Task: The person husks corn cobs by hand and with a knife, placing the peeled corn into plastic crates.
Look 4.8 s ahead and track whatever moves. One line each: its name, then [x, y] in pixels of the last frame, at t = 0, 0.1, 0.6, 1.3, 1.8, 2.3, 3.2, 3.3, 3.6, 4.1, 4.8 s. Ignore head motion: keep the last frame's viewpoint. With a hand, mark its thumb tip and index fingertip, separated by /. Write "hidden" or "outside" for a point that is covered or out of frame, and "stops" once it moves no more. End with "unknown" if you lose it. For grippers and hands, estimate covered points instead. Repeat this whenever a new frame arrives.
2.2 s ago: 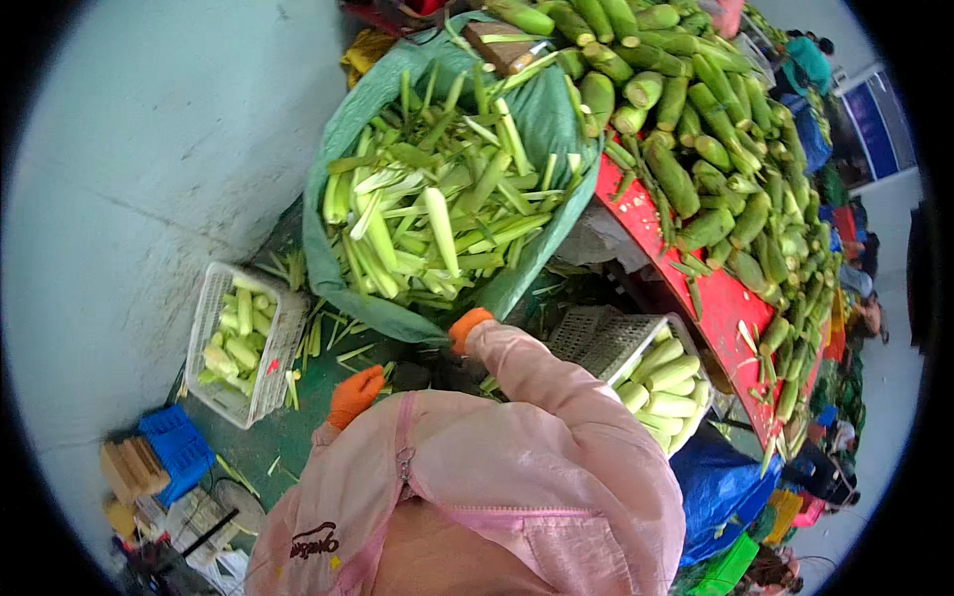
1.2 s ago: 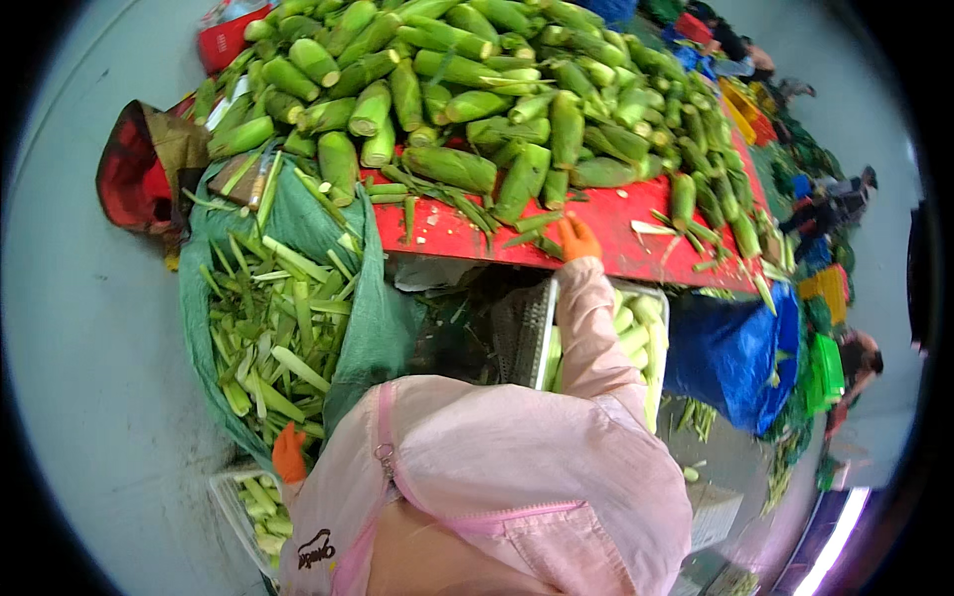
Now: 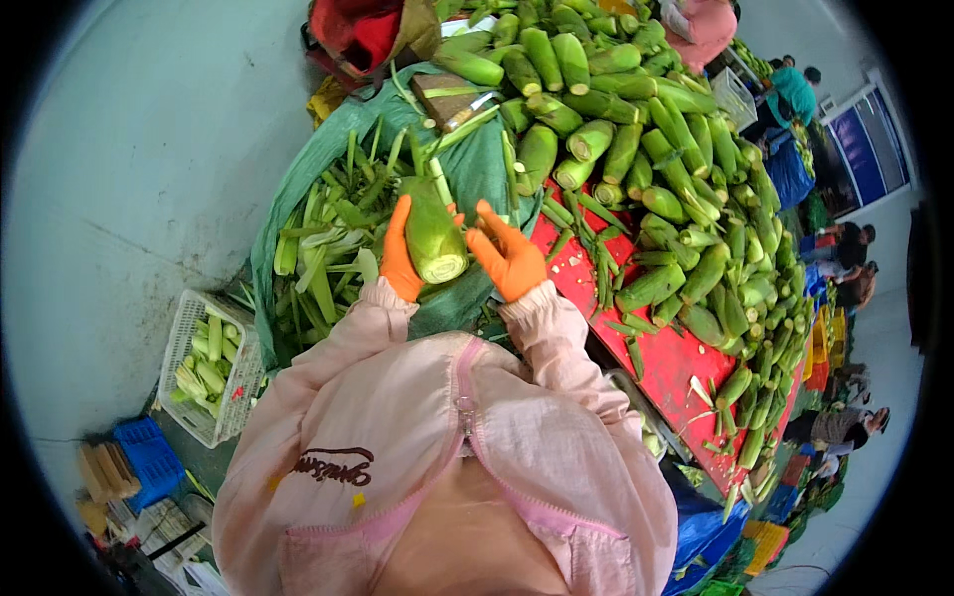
corn cob: [432, 231] [415, 238] [394, 217] [401, 234] [400, 256] [330, 222] [374, 251] [375, 251] [384, 249] [336, 214] [369, 249]
left hand: [402, 200]/[449, 205] [381, 208]/[430, 213] [396, 244]/[344, 173] [399, 265]/[371, 189] [365, 232]/[389, 217] [265, 199]/[312, 185] [351, 223]/[365, 200] [353, 224]/[366, 201] [358, 222]/[375, 198] [274, 195]/[304, 182] [347, 211]/[363, 188]
right hand: [471, 239]/[482, 210] [427, 275]/[425, 218] [406, 212]/[410, 227] [422, 220]/[415, 237] [403, 239]/[394, 246] [468, 226]/[462, 248] [368, 223]/[383, 224] [371, 224]/[386, 226] [392, 210]/[392, 216] [485, 186]/[469, 176] [374, 237]/[388, 232]

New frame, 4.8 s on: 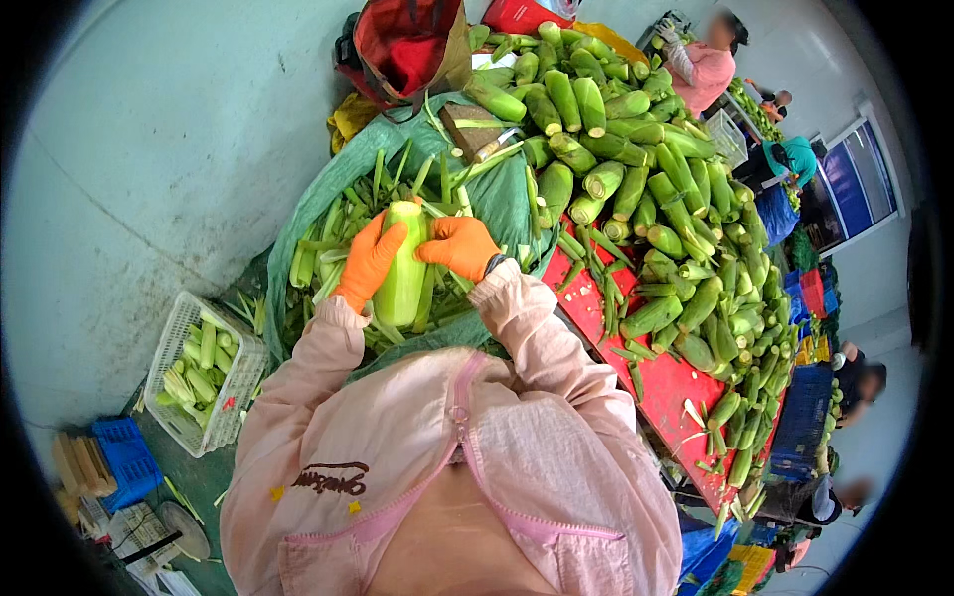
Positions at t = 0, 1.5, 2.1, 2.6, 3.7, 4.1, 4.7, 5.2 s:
corn cob: [401, 265] [412, 238] [420, 246] [394, 246] [575, 354] [559, 525] hidden hidden
left hand: [404, 223]/[414, 204] [391, 205]/[395, 203] [413, 220]/[408, 202] [374, 225]/[379, 203] [551, 283]/[555, 273] [552, 333]/[554, 334] [521, 306]/[523, 308] [488, 294]/[487, 293]
right hand: [420, 252]/[430, 249] [413, 256]/[435, 242] [442, 246]/[442, 250] [490, 226]/[485, 226] [540, 373]/[563, 364] [558, 510]/[550, 534] [634, 418]/[635, 419] [644, 311]/[657, 327]

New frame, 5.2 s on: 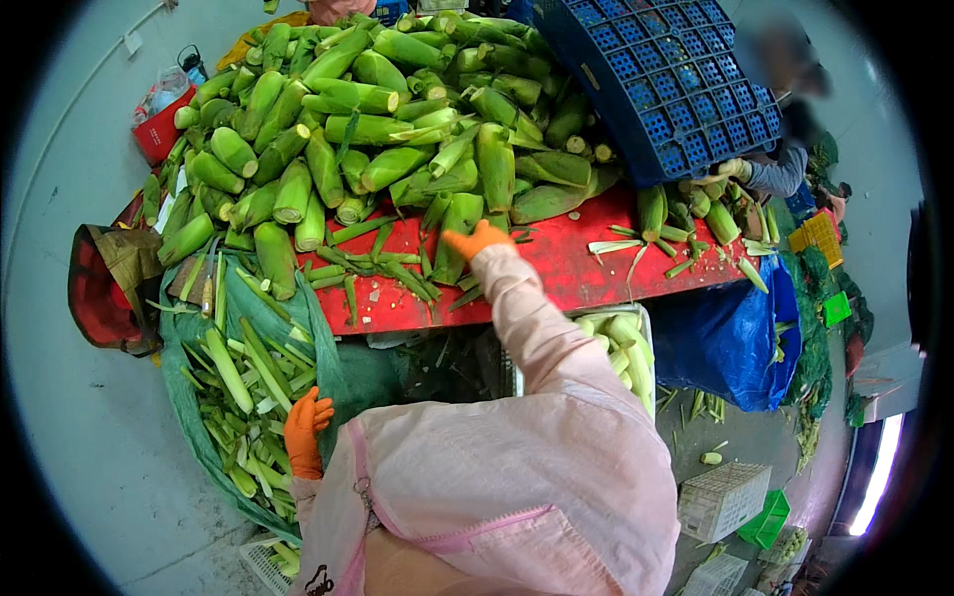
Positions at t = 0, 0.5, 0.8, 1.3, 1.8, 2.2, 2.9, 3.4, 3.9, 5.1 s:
green unhusked corn cob: [456, 235] [447, 233] [396, 243] [364, 273] [365, 291] [311, 346] [319, 344] [341, 341] [255, 363] hidden
green unhusked corn cob: hidden hidden hidden hidden [675, 241] [696, 290] [651, 281] [611, 237] stops
left hand: [308, 400]/[314, 390] [327, 359]/[334, 350] [349, 289]/[346, 268] [355, 274]/[374, 272] [355, 289]/[369, 286] [296, 350]/[312, 339] [304, 343]/[325, 342] [327, 345]/[346, 338] [271, 383]/[248, 362] [225, 390]/[202, 381]
right hand: [449, 235]/[487, 222] [453, 222]/[442, 224] [400, 226]/[393, 229] [436, 237]/[432, 230] [427, 281]/[439, 245] [674, 283]/[690, 297] [624, 275]/[655, 301] [585, 285]/[582, 277] [432, 441]/[429, 441] [416, 395]/[439, 382]

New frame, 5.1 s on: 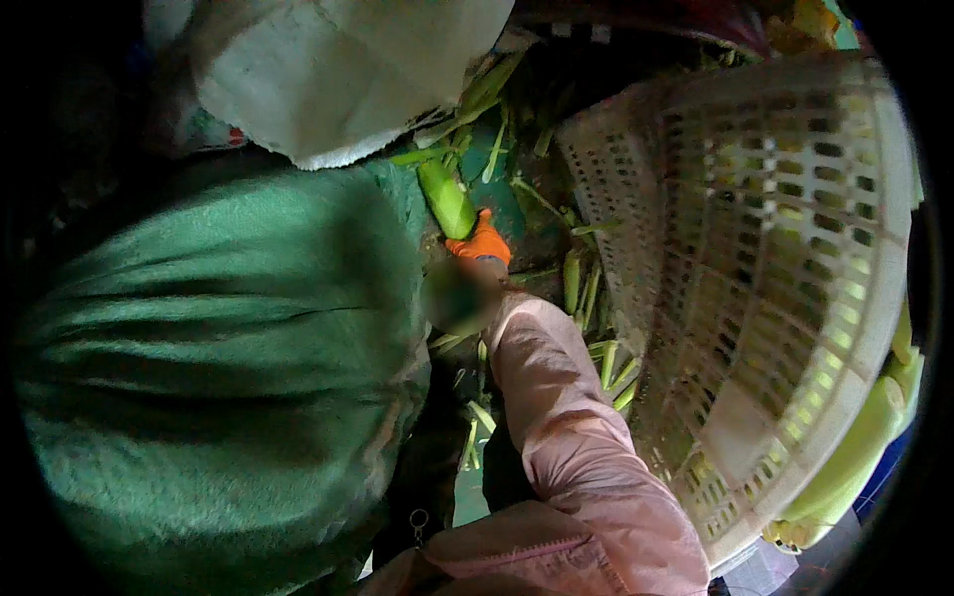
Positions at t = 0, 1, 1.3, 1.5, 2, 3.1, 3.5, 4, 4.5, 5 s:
left hand: [63, 420]/[43, 415] [76, 426]/[52, 368] unknown
right hand: [446, 243]/[486, 210] outside unknown

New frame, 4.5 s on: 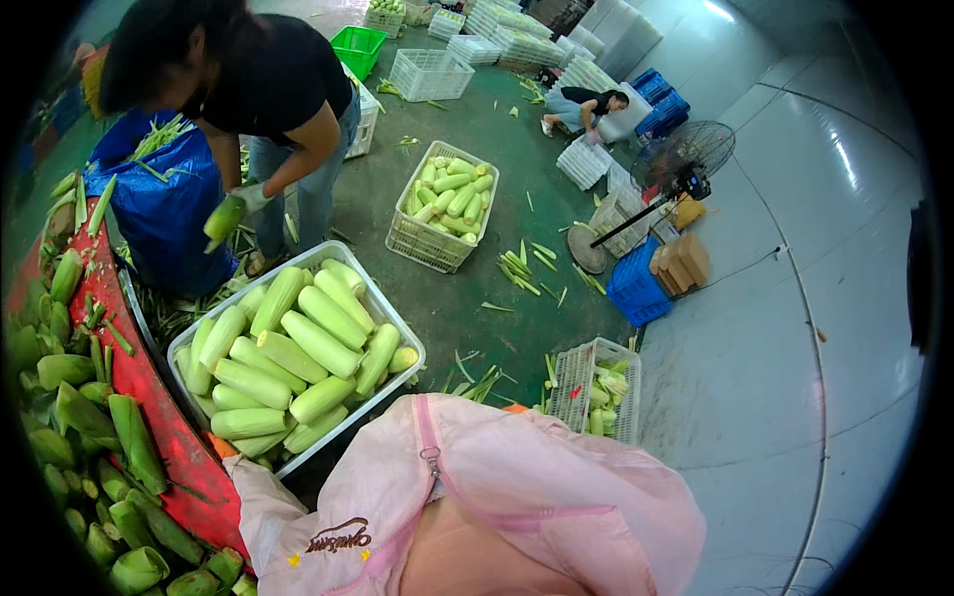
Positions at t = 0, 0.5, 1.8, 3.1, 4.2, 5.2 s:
corn cob: [320, 344] [320, 344] [320, 344] [325, 192] [334, 199] hidden
white crate of peeled corn: [294, 355] [294, 355] [293, 353] [316, 197] [346, 188] [349, 190]
left hand: [203, 422]/[192, 428] [207, 427]/[195, 431] [199, 423]/[196, 427] [284, 297]/[286, 298] [312, 264]/[317, 265] [308, 282]/[309, 292]
right hand: [489, 411]/[492, 420] [475, 404]/[477, 407] [481, 420]/[488, 421] [520, 352]/[517, 360] [493, 302]/[495, 312] [348, 122]/[344, 108]

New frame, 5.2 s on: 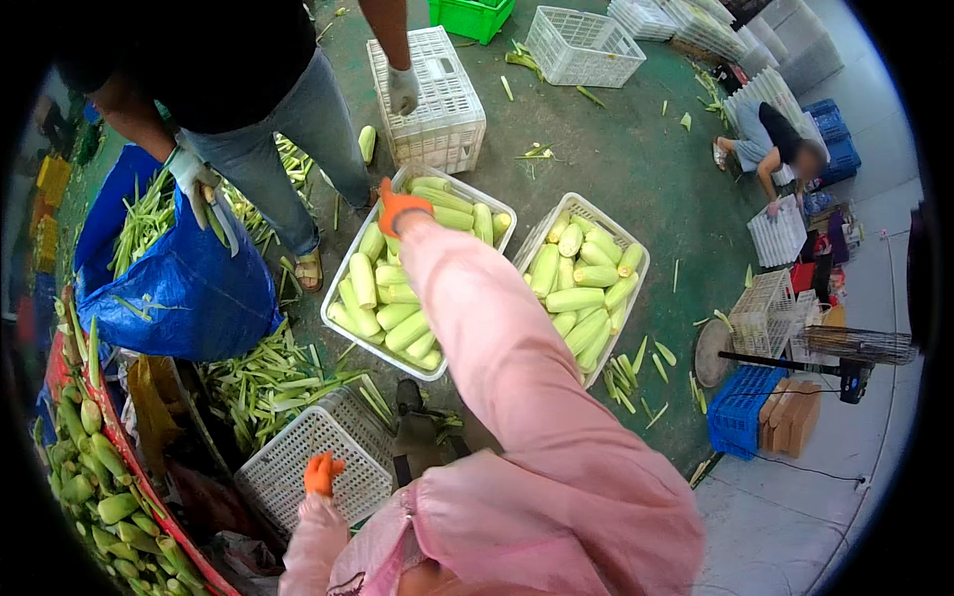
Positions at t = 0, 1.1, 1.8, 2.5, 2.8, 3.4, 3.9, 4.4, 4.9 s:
left hand: [328, 454]/[332, 454] [413, 550]/[415, 542] [421, 565]/[422, 558] [435, 559]/[437, 553] [437, 555]/[439, 549] [441, 560]/[444, 555] [473, 573]/[472, 569] [486, 575]/[486, 569] [483, 584]/[484, 578]
right hand: [388, 217]/[387, 177] [561, 449]/[555, 439] [503, 450]/[496, 435] [510, 364]/[505, 348] [544, 217]/[559, 186] [440, 261]/[432, 218] [487, 385]/[477, 361] [556, 421]/[548, 415] [382, 543]/[361, 520]

